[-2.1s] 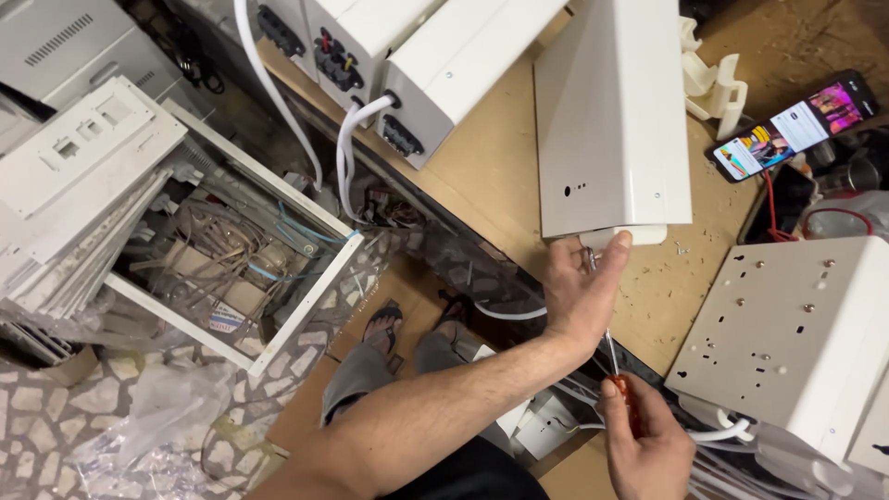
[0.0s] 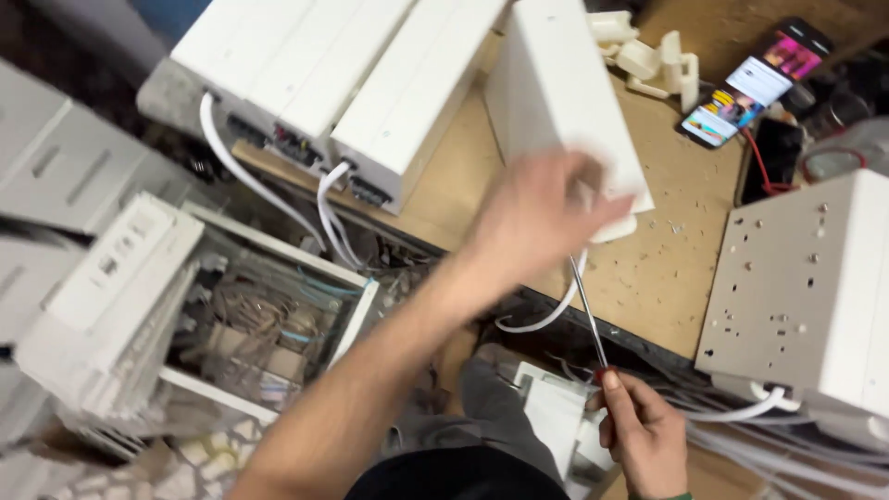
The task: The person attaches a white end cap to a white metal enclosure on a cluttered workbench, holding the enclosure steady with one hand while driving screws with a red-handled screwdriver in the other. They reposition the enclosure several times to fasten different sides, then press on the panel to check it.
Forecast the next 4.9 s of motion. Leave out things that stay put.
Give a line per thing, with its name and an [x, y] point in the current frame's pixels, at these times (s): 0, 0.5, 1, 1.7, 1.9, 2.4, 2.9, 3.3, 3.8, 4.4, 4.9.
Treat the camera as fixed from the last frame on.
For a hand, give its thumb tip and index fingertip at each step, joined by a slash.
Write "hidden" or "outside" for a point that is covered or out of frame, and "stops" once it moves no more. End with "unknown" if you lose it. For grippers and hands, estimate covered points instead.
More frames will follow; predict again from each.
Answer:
white metal enclosure with end cap: [567, 108] [594, 158] [590, 161] [586, 166] [588, 167] [587, 166] [588, 166] [585, 164] [577, 165] stops
red-handled screwdriver: [601, 358] [613, 367] [627, 368] [613, 378] [610, 380] [597, 376] [618, 378] [614, 378] [613, 377] [602, 379] [611, 379]
left hand: [624, 206]/[601, 179] [640, 74]/[612, 32] unknown
right hand: [611, 382]/[608, 375] [621, 393]/[624, 390] [632, 390]/[630, 387] [624, 402]/[621, 404] [631, 398]/[621, 403] [616, 403]/[608, 416] [633, 398]/[622, 407] [629, 398]/[614, 405] [624, 401]/[614, 400] [622, 392]/[608, 403] [626, 399]/[614, 402]

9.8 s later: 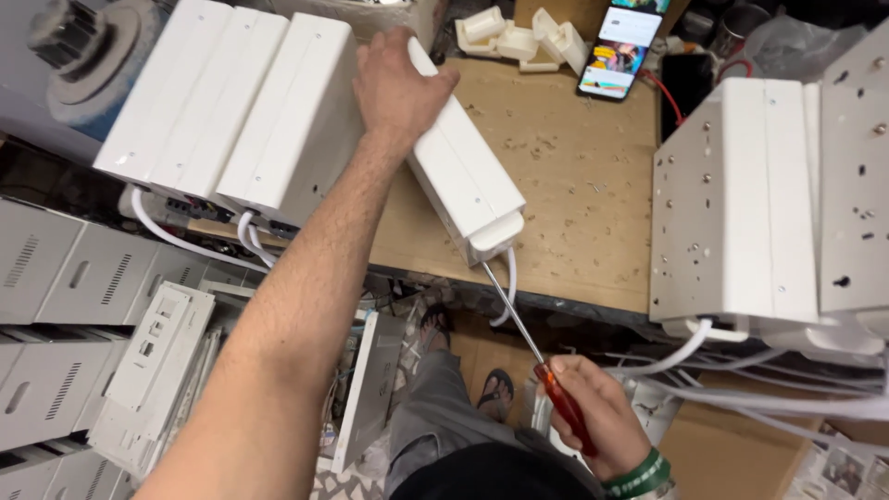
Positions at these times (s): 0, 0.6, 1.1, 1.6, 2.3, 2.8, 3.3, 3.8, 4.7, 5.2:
white metal enclosure with end cap: [458, 156] [453, 158] [453, 159] [457, 161] [484, 157] [490, 148] [472, 156] stops
red-handled screwdriver: [538, 357] [540, 350] [535, 356] [534, 363] [547, 347] [545, 339] [528, 346] [516, 351] [536, 343] [546, 355]
left hand: [444, 76]/[405, 37] [444, 74]/[406, 37] [443, 78]/[403, 40] [447, 77]/[408, 39] [486, 65]/[446, 24] [548, 94]/[540, 60] [509, 280]/[500, 271] [516, 279]/[520, 294] [523, 274]/[505, 243] [528, 275]/[520, 253]
right hand: [557, 373]/[552, 371] [552, 373]/[549, 364] [557, 365]/[544, 371] [554, 363]/[532, 383] [548, 374]/[556, 359] [553, 360]/[545, 359] [522, 361]/[533, 359] [543, 371]/[500, 384] [537, 375]/[548, 360] [547, 381]/[558, 358]

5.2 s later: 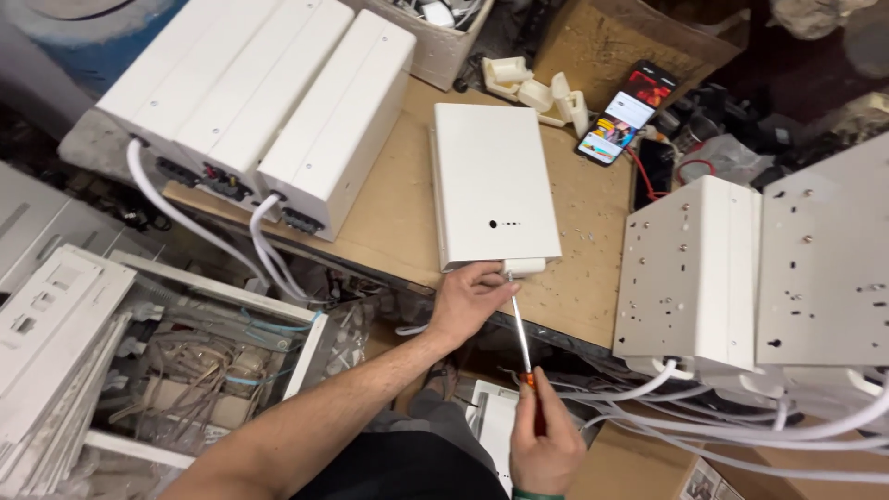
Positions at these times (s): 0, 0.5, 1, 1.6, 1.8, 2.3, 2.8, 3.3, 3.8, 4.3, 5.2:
red-handled screwdriver: [526, 364] [517, 357] [511, 351] [517, 354] [518, 352] [521, 353] [522, 350] [521, 354] [526, 352] [527, 350] [537, 351]
left hand: [517, 291]/[507, 270] [509, 279]/[500, 263] [503, 278]/[494, 262] [510, 278]/[502, 263] [512, 276]/[504, 262] [515, 273]/[507, 258] stops
right hand: [529, 386]/[540, 366] [566, 307]/[577, 296] [558, 142]/[577, 153] [524, 370]/[511, 364] [535, 366]/[506, 370] [539, 378]/[514, 369] [543, 383]/[529, 362] [544, 377]/[524, 366] [538, 373]/[516, 366] [555, 372]/[539, 357] [549, 380]/[541, 365]

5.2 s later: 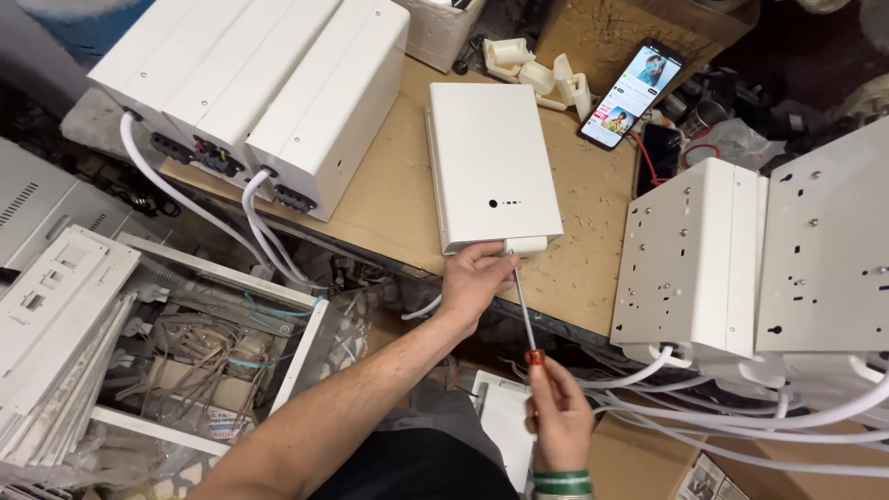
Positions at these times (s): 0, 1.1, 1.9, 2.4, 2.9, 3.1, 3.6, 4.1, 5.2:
left hand: [510, 259]/[503, 247] [519, 259]/[514, 249] [522, 263]/[517, 252] [521, 264]/[514, 252] [520, 262]/[513, 249] [516, 260]/[510, 248] [517, 262]/[510, 249] [516, 265]/[511, 251] [527, 273]/[513, 261]
right hand: [542, 372]/[535, 358] [538, 365]/[542, 347] [548, 369]/[536, 360] [540, 367]/[533, 359] [543, 366]/[533, 356] [537, 365]/[536, 355] [540, 368]/[540, 353] [533, 367]/[542, 355] [559, 366]/[522, 367]

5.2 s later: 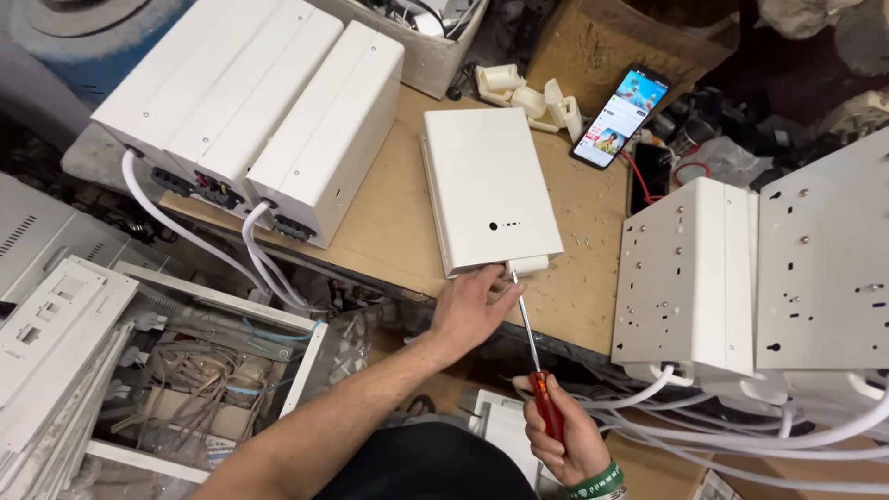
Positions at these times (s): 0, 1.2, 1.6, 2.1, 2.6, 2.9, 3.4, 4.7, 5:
red-handled screwdriver: [536, 364] [525, 352] [528, 359] [528, 358] [526, 356] [521, 359] [531, 356] [518, 367] [520, 355]
right hand: [556, 379]/[520, 381] [516, 385]/[531, 363] [541, 384]/[530, 361] [537, 386]/[526, 362] [535, 383]/[534, 360] [536, 380]/[510, 371] [562, 381]/[536, 358] [573, 247]/[568, 247] [583, 186]/[580, 186]

